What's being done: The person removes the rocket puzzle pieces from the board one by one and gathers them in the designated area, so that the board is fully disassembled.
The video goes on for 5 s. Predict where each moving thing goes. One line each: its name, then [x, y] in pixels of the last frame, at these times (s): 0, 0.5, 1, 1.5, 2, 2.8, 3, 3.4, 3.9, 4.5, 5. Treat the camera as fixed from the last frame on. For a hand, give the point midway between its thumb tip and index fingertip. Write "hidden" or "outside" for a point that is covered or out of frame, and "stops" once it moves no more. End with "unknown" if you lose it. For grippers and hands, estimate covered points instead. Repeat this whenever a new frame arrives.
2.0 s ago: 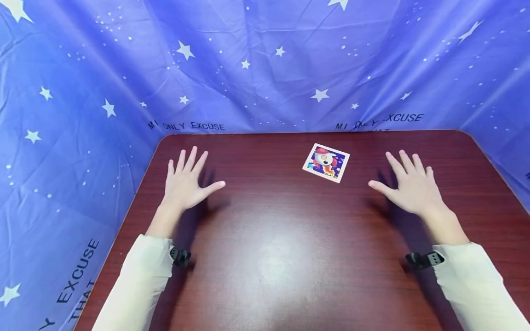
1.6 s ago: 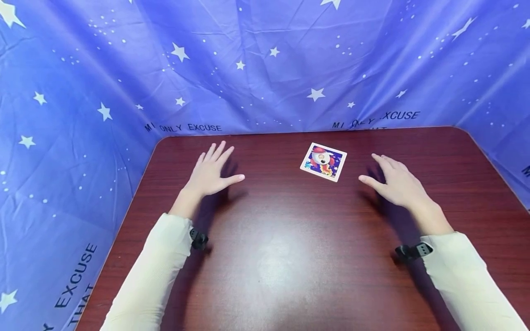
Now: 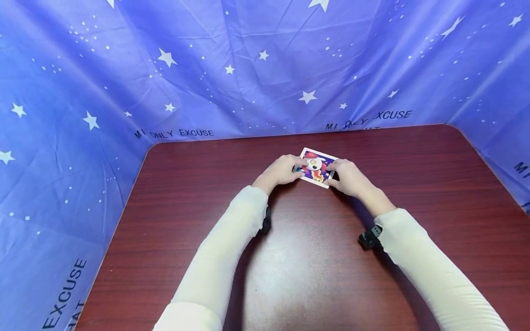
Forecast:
square wooden puzzle board: [316, 168] [305, 174] [295, 183] [289, 198] [286, 207] [286, 214] [285, 215] [286, 216] [288, 215] [290, 217] [295, 218]
red and purple puzzle piece: [310, 155] [296, 162] [285, 173] [277, 188] [275, 197] [274, 203] [273, 203] [274, 203] [276, 203] [278, 204] [283, 205]
white and purple puzzle piece: [320, 159] [307, 164] [296, 174] [289, 188] [286, 196] [285, 203] [285, 203] [286, 204] [287, 203] [289, 204] [294, 205]
dark purple puzzle piece: [330, 162] [317, 165] [307, 174] [300, 188] [297, 196] [297, 202] [296, 203] [297, 202] [299, 202] [300, 203] [306, 205]
left hand: [310, 169] [298, 177] [289, 190] [283, 206] [281, 216] [279, 225] [280, 224] [280, 225] [281, 225] [284, 226] [289, 228]
right hand: [331, 175] [321, 180] [312, 190] [306, 205] [305, 214] [304, 222] unknown

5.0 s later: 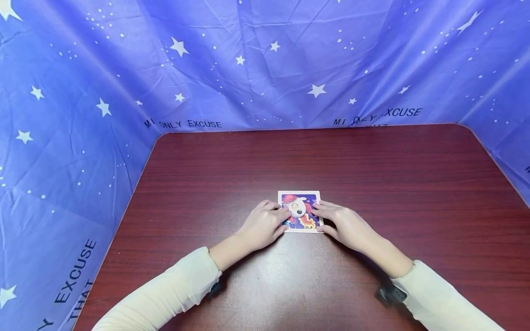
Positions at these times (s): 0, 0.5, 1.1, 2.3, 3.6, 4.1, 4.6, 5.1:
left hand: [293, 221] [293, 222] [290, 205] [292, 200] [293, 199] stops
right hand: [319, 220] [319, 222] [313, 225] [304, 231] stops

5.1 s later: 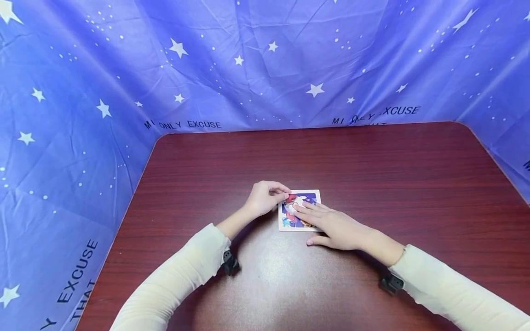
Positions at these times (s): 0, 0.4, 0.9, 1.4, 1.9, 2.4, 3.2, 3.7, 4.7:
red and purple puzzle piece: [290, 198] [287, 198] [271, 196] [254, 195] [237, 193] [225, 192] [227, 194] [227, 194] hidden
left hand: [293, 195] [289, 193] [273, 191] [255, 191] [236, 190] [225, 188] [226, 189] [225, 188] [271, 180]

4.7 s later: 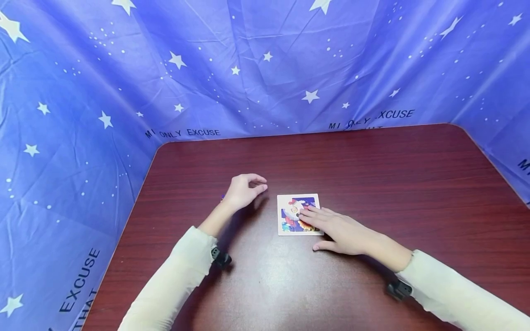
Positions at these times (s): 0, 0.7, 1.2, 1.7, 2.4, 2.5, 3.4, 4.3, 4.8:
left hand: [269, 185] [295, 196] [294, 199] [296, 199] stops

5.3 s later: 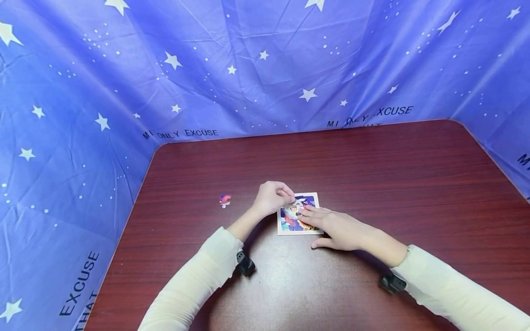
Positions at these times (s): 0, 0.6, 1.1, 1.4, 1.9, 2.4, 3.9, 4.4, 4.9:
white and purple puzzle piece: [299, 200] [293, 201] [283, 200] [273, 198] [257, 195] [244, 198] hidden [242, 199] [242, 199]
left hand: [298, 199] [292, 199] [282, 198] [271, 195] [255, 192] [243, 195] [262, 193] [292, 200] [301, 204]

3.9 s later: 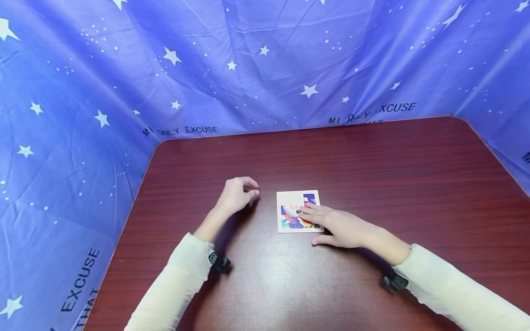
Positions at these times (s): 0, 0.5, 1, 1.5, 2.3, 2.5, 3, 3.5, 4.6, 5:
dark purple puzzle piece: [310, 198] [310, 198] [310, 198] [310, 198] [314, 198] [313, 198] [313, 198] [314, 198] [291, 197] [278, 198]
left hand: [262, 191] [293, 198] [301, 202] [311, 201] [315, 201] [314, 197] [314, 196] [316, 195] [293, 193] [279, 193]

